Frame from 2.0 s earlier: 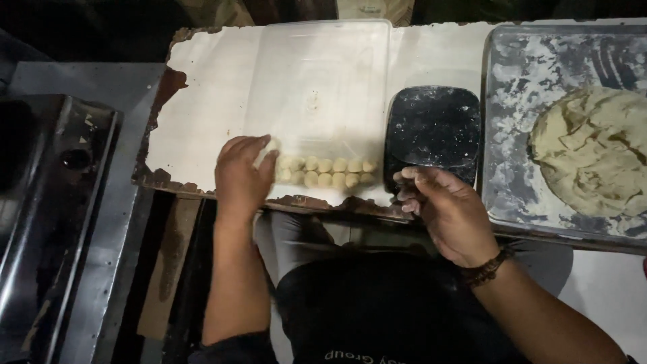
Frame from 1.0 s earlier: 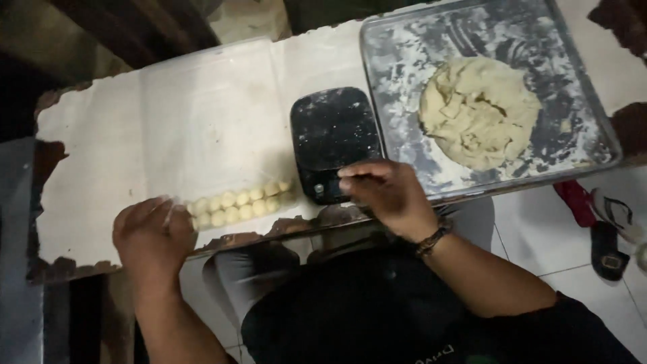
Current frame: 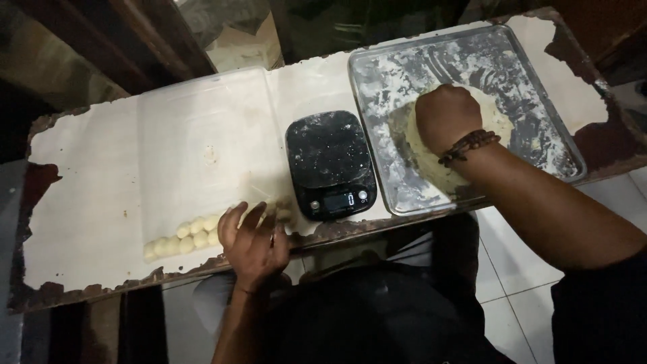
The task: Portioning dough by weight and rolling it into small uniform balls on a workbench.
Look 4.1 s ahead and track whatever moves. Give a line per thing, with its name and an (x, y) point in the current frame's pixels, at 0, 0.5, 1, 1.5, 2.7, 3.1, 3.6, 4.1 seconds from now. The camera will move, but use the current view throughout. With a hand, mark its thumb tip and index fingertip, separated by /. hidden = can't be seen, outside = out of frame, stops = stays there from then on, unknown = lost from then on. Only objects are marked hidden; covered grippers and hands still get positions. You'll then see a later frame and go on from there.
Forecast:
small pale dough portion: hidden hidden hidden hidden (357, 126) (324, 159) stops
right hand: (434, 108)/(445, 106) (437, 111)/(444, 109) (450, 105)/(461, 115) (455, 114)/(444, 117) (363, 126)/(358, 127) (327, 157)/(324, 148) (333, 152)/(331, 154) (405, 115)/(394, 108)

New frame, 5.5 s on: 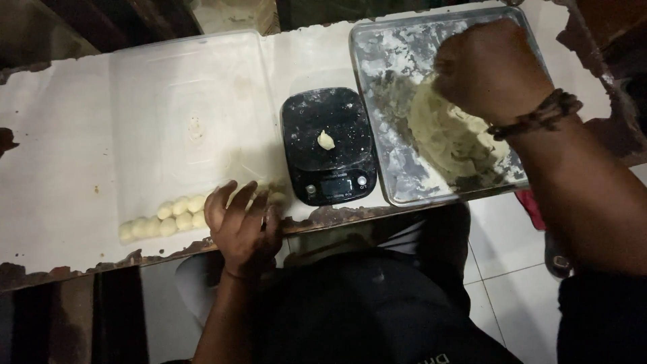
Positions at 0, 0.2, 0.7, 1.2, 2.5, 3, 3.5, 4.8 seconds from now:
right hand: (437, 79)/(434, 76) (362, 118)/(350, 118) (327, 137)/(325, 131) (322, 142)/(329, 148) (441, 132)/(441, 134) (436, 136)/(448, 135) (428, 98)/(421, 96) (342, 127)/(340, 118)

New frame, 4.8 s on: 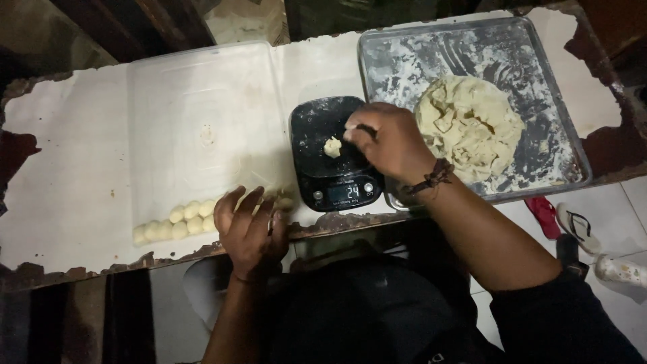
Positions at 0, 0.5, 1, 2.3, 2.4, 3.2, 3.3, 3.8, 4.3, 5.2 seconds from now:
left hand: (276, 205)/(276, 198) (277, 206)/(277, 199) (276, 208)/(276, 199) (277, 208)/(276, 198) (276, 207)/(276, 197) (276, 208)/(271, 200) (277, 207)/(270, 199) (276, 209)/(274, 197) (281, 208)/(280, 199) (286, 187)/(295, 159)
right hand: (349, 136)/(347, 128) (389, 170)/(391, 163) (386, 167)/(391, 159) (343, 150)/(337, 148) (351, 152)/(339, 149) (463, 100)/(472, 108) (464, 104)/(464, 111) (483, 117)/(470, 114) (425, 130)/(415, 123) (305, 220)/(296, 212)

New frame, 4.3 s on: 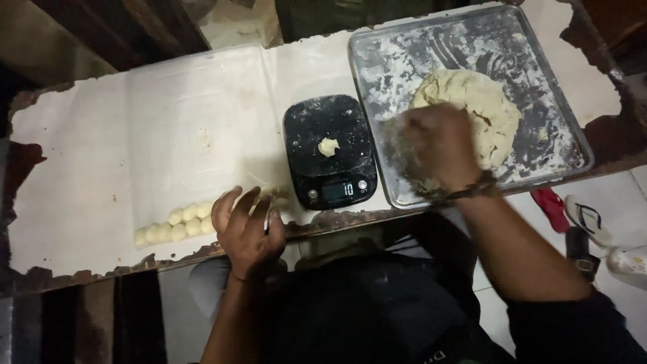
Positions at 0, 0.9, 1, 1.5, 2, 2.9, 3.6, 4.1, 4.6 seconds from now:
left hand: (272, 207)/(271, 198) (273, 185)/(281, 158) (276, 182)/(283, 163) (323, 226)/(317, 170) (363, 250)/(344, 170) (379, 265)/(358, 180) (364, 257)/(336, 167) (342, 215)/(316, 159) (351, 205)/(339, 162)
right hand: (414, 125)/(404, 118) (296, 218)/(286, 210) (297, 220)/(287, 215) (353, 181)/(324, 142) (345, 226)/(317, 193) (336, 250)/(315, 207) (378, 274)/(357, 210) (369, 190)/(301, 198) (374, 223)/(362, 177)

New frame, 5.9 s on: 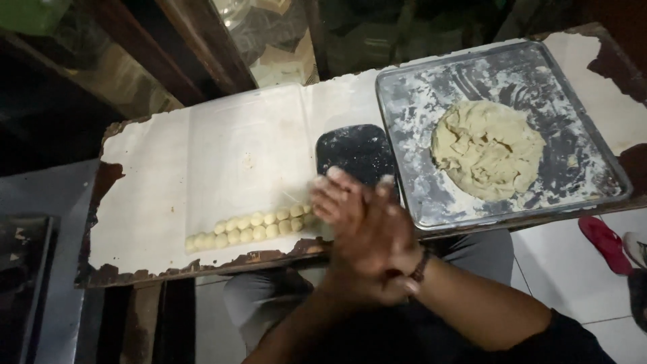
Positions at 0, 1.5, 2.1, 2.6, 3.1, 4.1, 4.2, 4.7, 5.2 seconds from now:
left hand: (376, 219)/(366, 185) (380, 263)/(354, 182) (405, 273)/(389, 197) (390, 256)/(363, 181) (402, 269)/(382, 192) (397, 263)/(365, 188) (378, 250)/(341, 177) (407, 265)/(379, 190) (379, 253)/(346, 177)
right hand: (383, 219)/(349, 185) (382, 246)/(357, 198) (390, 187)/(331, 192) (385, 186)/(327, 188) (376, 191)/(319, 188) (396, 238)/(364, 177) (396, 239)/(363, 183) (388, 212)/(357, 182) (378, 217)/(353, 203)

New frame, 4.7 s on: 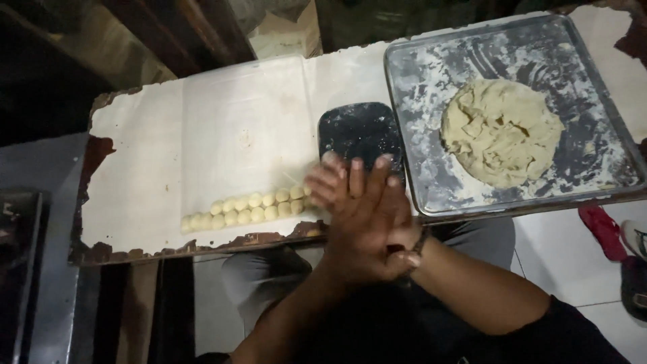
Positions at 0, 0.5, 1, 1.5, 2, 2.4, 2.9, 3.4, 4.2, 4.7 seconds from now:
small pale dough portion: hidden hidden hidden hidden hidden (315, 210) (192, 197) (190, 205) (219, 201) (219, 201)
left hand: (416, 254)/(389, 174) (386, 241)/(354, 158) (414, 260)/(389, 177) (385, 241)/(356, 161) (337, 221)/(299, 154) (332, 224)/(321, 193) (215, 196)/(207, 186) (201, 203)/(196, 199) (199, 209)/(202, 214) (204, 204)/(204, 199)
right hand: (397, 197)/(364, 164) (385, 202)/(359, 187) (379, 202)/(359, 197) (359, 230)/(343, 190) (328, 209)/(312, 228) (328, 203)/(329, 193) (336, 195)/(328, 196) (354, 180)/(348, 179) (365, 181)/(358, 181) (509, 122)/(510, 116)

